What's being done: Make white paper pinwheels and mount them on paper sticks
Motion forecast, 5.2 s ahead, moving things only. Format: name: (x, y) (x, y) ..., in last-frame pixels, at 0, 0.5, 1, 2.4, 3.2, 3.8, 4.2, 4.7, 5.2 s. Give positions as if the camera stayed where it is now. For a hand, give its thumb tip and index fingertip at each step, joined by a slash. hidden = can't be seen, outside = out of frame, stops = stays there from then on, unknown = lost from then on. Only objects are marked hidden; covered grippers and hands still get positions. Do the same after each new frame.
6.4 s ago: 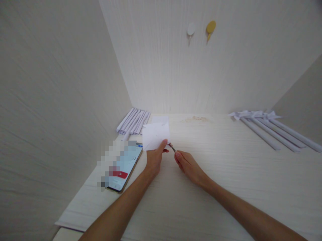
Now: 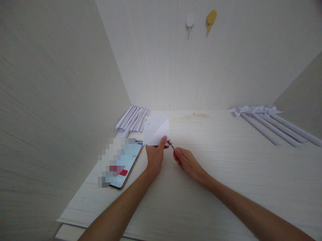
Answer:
white paper square for pinwheel: (157, 130) (157, 129) (157, 130) (177, 140) (174, 138) (171, 135) (172, 136) (175, 138) (176, 143)
small metal thread snips: (173, 147) (173, 148) (180, 144) (185, 122) (185, 122) (188, 122) stops
left hand: (166, 136)/(165, 137) (166, 136)/(165, 137) (167, 137)/(166, 138) (179, 145)/(181, 148) (178, 143)/(178, 146) (176, 142)/(176, 150) (175, 141)/(175, 150) (178, 143)/(177, 150) (178, 144)/(175, 149)
right hand: (175, 147)/(176, 161) (175, 147)/(178, 161) (182, 144)/(178, 155) (184, 122)/(185, 122) (187, 119)/(188, 118) (179, 145)/(178, 154) (174, 154)/(175, 155) (174, 152)/(176, 156) (173, 153)/(173, 157)

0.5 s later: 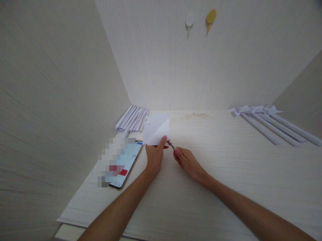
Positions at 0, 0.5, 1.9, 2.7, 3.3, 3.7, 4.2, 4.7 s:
white paper square for pinwheel: (157, 129) (157, 129) (177, 139) (174, 137) (170, 135) (172, 136) (174, 138) (176, 142)
small metal thread snips: (173, 147) (180, 143) (185, 121) (185, 122) (188, 122) stops
left hand: (166, 136)/(165, 137) (166, 136)/(166, 137) (179, 145)/(180, 148) (178, 143)/(178, 146) (175, 142)/(175, 150) (175, 141)/(175, 150) (177, 142)/(176, 150) (178, 143)/(174, 148)
right hand: (174, 147)/(177, 161) (182, 144)/(178, 154) (184, 121)/(185, 122) (187, 119)/(188, 118) (179, 144)/(178, 154) (174, 154)/(175, 154) (174, 152)/(176, 156) (173, 153)/(173, 157)

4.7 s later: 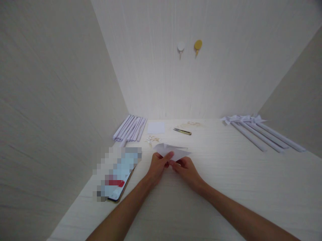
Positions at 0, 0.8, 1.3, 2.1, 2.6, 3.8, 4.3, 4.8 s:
white paper square for pinwheel: (172, 151) (168, 145) (167, 144) (170, 146) (173, 146) (174, 148) (166, 144) (167, 144)
left hand: (173, 152)/(171, 157) (172, 152)/(169, 156) (171, 152)/(169, 155) (174, 154)/(170, 158) (167, 148)/(163, 154) (175, 156)/(174, 157) (170, 152)/(167, 150) (172, 153)/(169, 152)
right hand: (169, 162)/(169, 166) (174, 154)/(177, 160) (170, 161)/(170, 161) (171, 161)/(172, 164) (170, 161)/(170, 164) (179, 151)/(181, 152) (172, 159)/(174, 160) (172, 159)/(177, 163)

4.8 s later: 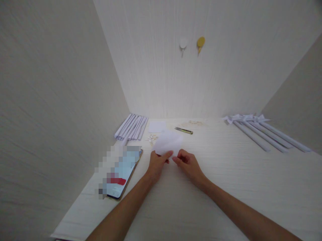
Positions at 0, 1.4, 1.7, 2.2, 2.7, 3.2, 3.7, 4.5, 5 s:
white paper square for pinwheel: (168, 143) (168, 145) (168, 145) (168, 144) (171, 145) (169, 144) (170, 146) (173, 150) (173, 154)
right hand: (173, 157)/(179, 162) (173, 159)/(173, 162) (173, 160)/(174, 163) (170, 163)/(172, 164) (172, 161)/(174, 164) (176, 158)/(172, 155) (174, 159)/(173, 158) (178, 153)/(180, 156) (178, 154)/(179, 157)

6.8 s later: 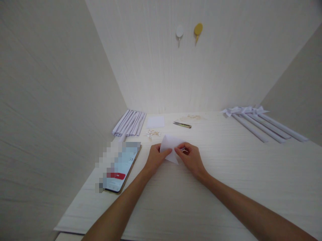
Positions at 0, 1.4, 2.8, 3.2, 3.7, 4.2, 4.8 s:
left hand: (173, 150)/(171, 150) (174, 149)/(173, 146) (171, 152)/(169, 147) (168, 147)/(164, 142) (167, 145)/(164, 142) (171, 147)/(168, 144) (172, 148)/(169, 145)
right hand: (175, 149)/(177, 151) (177, 148)/(183, 139) (174, 151)/(181, 139) (177, 150)/(180, 144) (173, 150)/(173, 152) stops

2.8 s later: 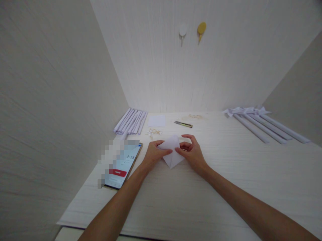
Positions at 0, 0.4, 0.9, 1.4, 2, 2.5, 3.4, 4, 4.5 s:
white paper square for pinwheel: (172, 151) (170, 146) (167, 144) (170, 144) (171, 145) (172, 148) (167, 144) (169, 144) (170, 145)
left hand: (172, 151)/(170, 146) (169, 146)/(166, 140) (168, 144)/(165, 141) (173, 146)/(169, 143) (173, 147)/(170, 144) (174, 149)/(170, 141) (169, 143)/(166, 140) (173, 145)/(171, 143) (174, 146)/(171, 145)
right hand: (176, 149)/(182, 138) (178, 149)/(181, 143) (174, 148)/(175, 150) (175, 146)/(176, 150) (176, 146)/(177, 151) (175, 148)/(177, 153) (173, 156)/(170, 155) (176, 146)/(177, 152) (176, 146)/(179, 154)

